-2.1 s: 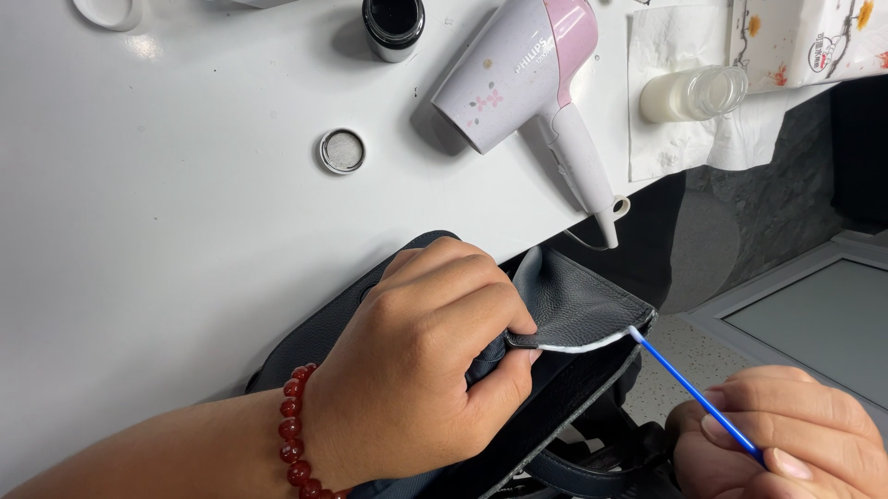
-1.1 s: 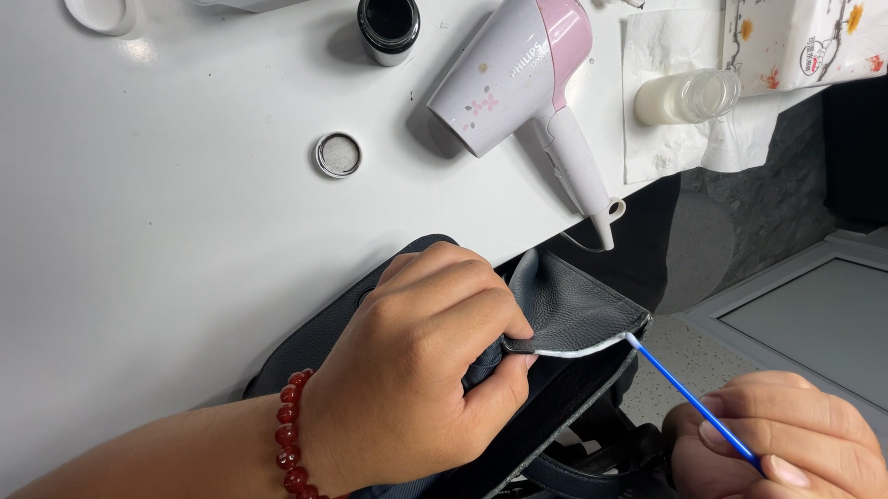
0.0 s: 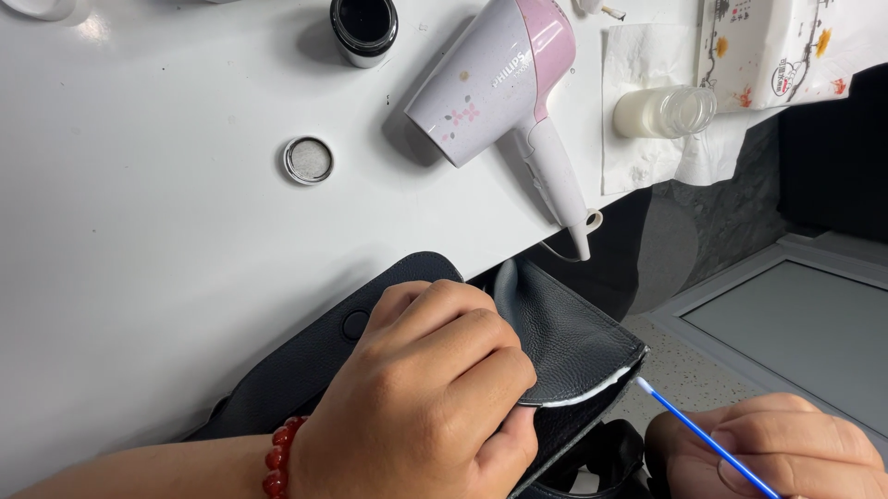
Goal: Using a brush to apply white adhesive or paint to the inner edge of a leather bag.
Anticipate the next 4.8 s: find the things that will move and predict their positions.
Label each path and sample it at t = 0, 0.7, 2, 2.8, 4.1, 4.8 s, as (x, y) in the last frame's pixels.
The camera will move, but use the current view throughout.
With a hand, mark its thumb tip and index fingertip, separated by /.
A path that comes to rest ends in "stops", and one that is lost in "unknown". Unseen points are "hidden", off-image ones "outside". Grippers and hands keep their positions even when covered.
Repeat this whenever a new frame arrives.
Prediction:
thin blue paintbrush: (708, 438) (699, 432) (702, 431) (703, 430) (672, 439) (667, 441)
right hand: (731, 436)/(726, 445) (719, 387)/(721, 431) (759, 411)/(740, 430) (745, 406)/(736, 423) (692, 413)/(704, 448) (692, 419)/(704, 448)

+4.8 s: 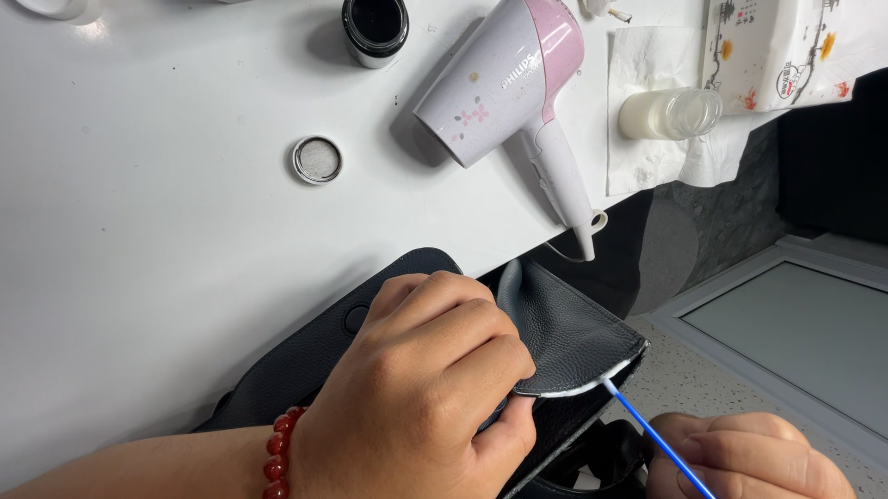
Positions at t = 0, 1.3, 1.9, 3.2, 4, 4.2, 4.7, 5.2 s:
thin blue paintbrush: (660, 442) (659, 440) (664, 441) (739, 436) (733, 268) (731, 318) (776, 231) (866, 126)
dark leather bag: (476, 394) (477, 394) (477, 393) (476, 395) (468, 397) (464, 393) (463, 393) (487, 416)
left hand: (517, 399)/(509, 384) (517, 398)/(510, 384) (517, 398)/(510, 384) (511, 398)/(505, 395) (504, 402)/(493, 402) (502, 408)/(491, 402) (501, 404)/(490, 400) (513, 425)/(518, 403)
right hand: (685, 421)/(697, 449) (685, 423)/(698, 450) (685, 424)/(701, 449) (778, 445)/(764, 443) (794, 214)/(735, 271) (824, 245)/(762, 279) outside/(845, 190) (829, 89)/(797, 126)

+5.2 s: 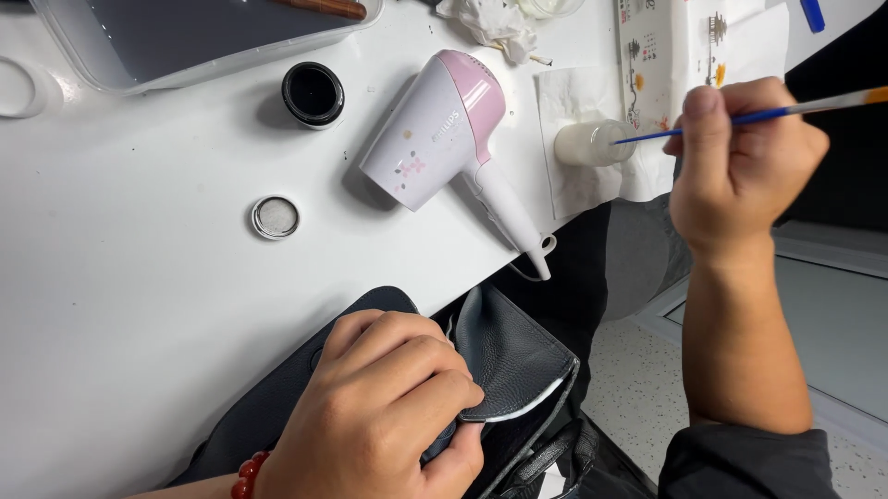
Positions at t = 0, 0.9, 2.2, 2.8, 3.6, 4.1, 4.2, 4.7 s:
thin blue paintbrush: (756, 116) (782, 119) (667, 249) (639, 207) (629, 287) (622, 296) stops
right hand: (716, 88)/(701, 122) (763, 86)/(736, 123) (696, 211)/(663, 265) (624, 212)/(626, 267) (644, 232)/(641, 277) (642, 240)/(636, 283) (641, 241)/(635, 285) (630, 248)/(629, 293)

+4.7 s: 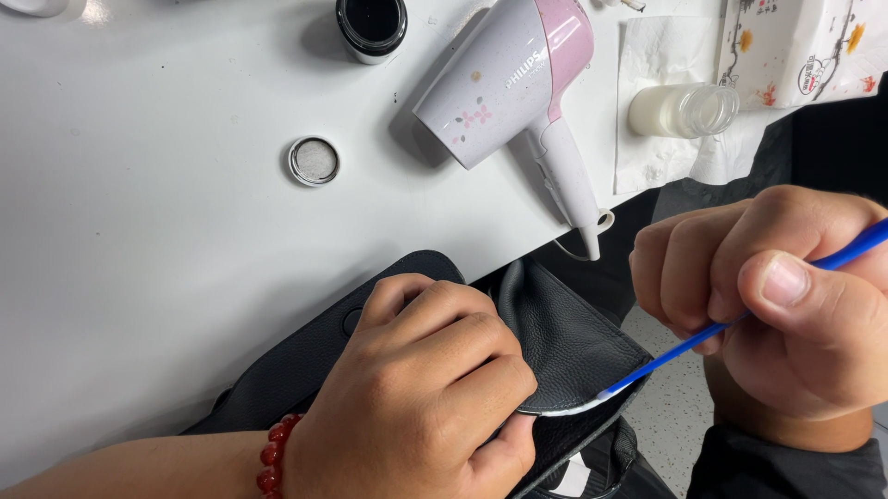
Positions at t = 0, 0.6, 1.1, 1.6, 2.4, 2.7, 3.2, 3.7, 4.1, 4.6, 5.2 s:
thin blue paintbrush: (733, 322) (736, 321) (728, 323) (722, 329) (726, 331) (713, 330) (712, 331) (719, 334) (707, 336) (722, 338) (752, 332)
right hand: (769, 262)/(743, 311) (768, 259)/(746, 309) (742, 274)/(732, 320) (735, 275)/(725, 322) (761, 276)/(731, 321) (730, 278)/(719, 323) (729, 278)/(721, 323) (752, 280)/(725, 321) (717, 289)/(716, 331) (746, 283)/(726, 323) (819, 262)/(770, 298)

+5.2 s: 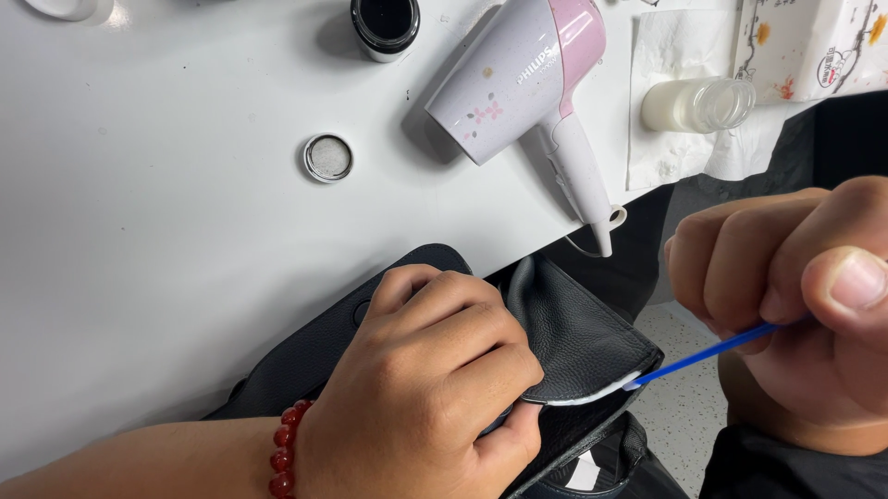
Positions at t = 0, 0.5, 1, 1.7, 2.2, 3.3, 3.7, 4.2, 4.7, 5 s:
thin blue paintbrush: (760, 330) (736, 325) (745, 323) (750, 312) (760, 307) (779, 300) (802, 346) (792, 339) (774, 337) (770, 334)
dark leather bag: (487, 401) (490, 402) (489, 401) (490, 403) (490, 402) (489, 404) (482, 413) (469, 473) (473, 468) (481, 449)
left hand: (520, 401)/(513, 387) (519, 400)/(518, 381) (518, 400)/(519, 380) (519, 404)/(521, 380) (516, 402)/(521, 377) (517, 400)/(518, 380) (516, 398)/(520, 384) (534, 414)/(560, 394) (512, 435)/(630, 382) (503, 437)/(640, 387)
right hand: (830, 258)/(780, 295) (753, 266)/(741, 314) (782, 267)/(753, 310) (775, 254)/(759, 306) (794, 250)/(769, 297) (835, 235)/(796, 279) outside/(862, 319) outside/(839, 317) (864, 287)/(821, 313) (853, 286)/(818, 308)

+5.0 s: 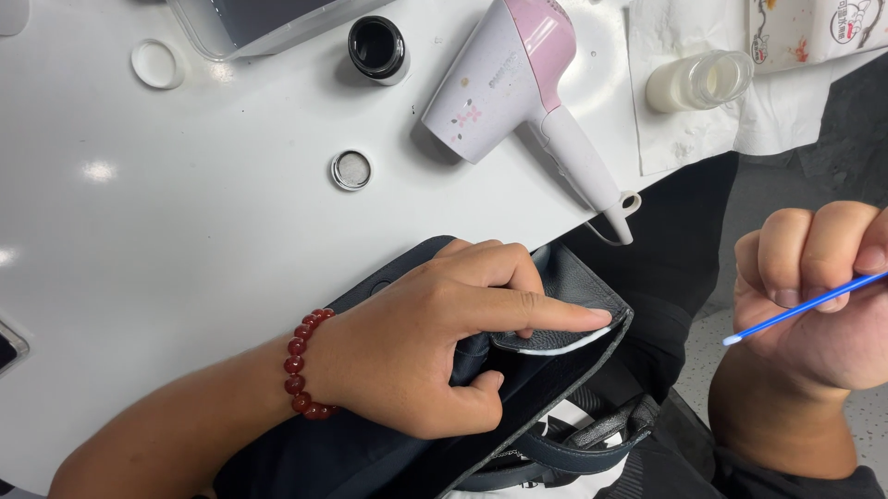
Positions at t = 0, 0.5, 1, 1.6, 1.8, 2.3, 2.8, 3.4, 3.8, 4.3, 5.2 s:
thin blue paintbrush: (808, 306) (804, 307) (804, 312) (802, 312) (804, 314) (802, 312) (798, 311) (794, 311) (794, 312) (797, 319) (828, 339)
dark leather bag: (455, 391) (458, 384) (451, 389) (449, 391) (449, 391) (445, 391) (438, 392) (432, 394) (434, 396) (434, 406) (422, 479)
left hand: (482, 387)/(593, 335) (485, 392)/(582, 339) (481, 400)/(572, 344) (480, 404)/(572, 348) (481, 399)/(557, 349) (478, 394)/(551, 348) (476, 391)/(534, 350) (470, 394)/(522, 354) (470, 391)/(514, 358) (468, 386)/(508, 357) (476, 414)/(510, 376)
right hand: outside/(858, 273) outside/(857, 268) outside/(855, 271) outside/(855, 277) outside/(856, 291) outside/(853, 293) (872, 246)/(838, 312) (875, 241)/(836, 305) (877, 247)/(841, 289) (862, 260)/(840, 316) outside/(876, 326)

